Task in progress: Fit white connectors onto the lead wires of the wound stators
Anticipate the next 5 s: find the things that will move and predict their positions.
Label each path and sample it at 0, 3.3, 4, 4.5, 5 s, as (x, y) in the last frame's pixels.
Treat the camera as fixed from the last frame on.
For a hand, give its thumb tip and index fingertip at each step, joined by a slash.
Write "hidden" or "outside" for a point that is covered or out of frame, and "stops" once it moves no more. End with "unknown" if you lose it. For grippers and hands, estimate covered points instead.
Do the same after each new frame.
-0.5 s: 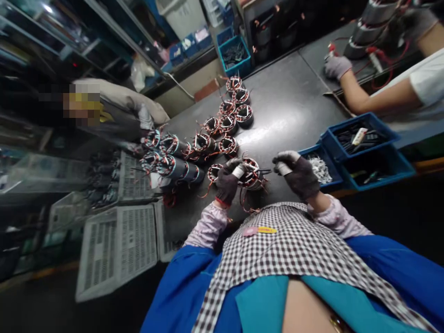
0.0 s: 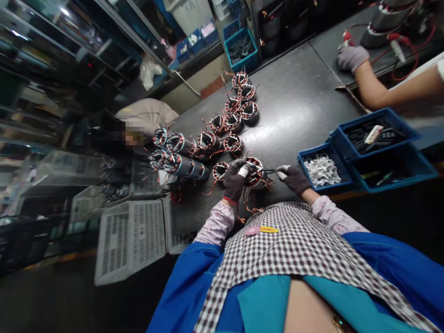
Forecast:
wound stator with lead wires: (252, 171) hidden (260, 176) (253, 178) (250, 176)
right hand: (277, 173)/(275, 173) (286, 168)/(283, 164) (259, 169)/(264, 162) (249, 171)/(253, 168) (246, 160)/(244, 166)

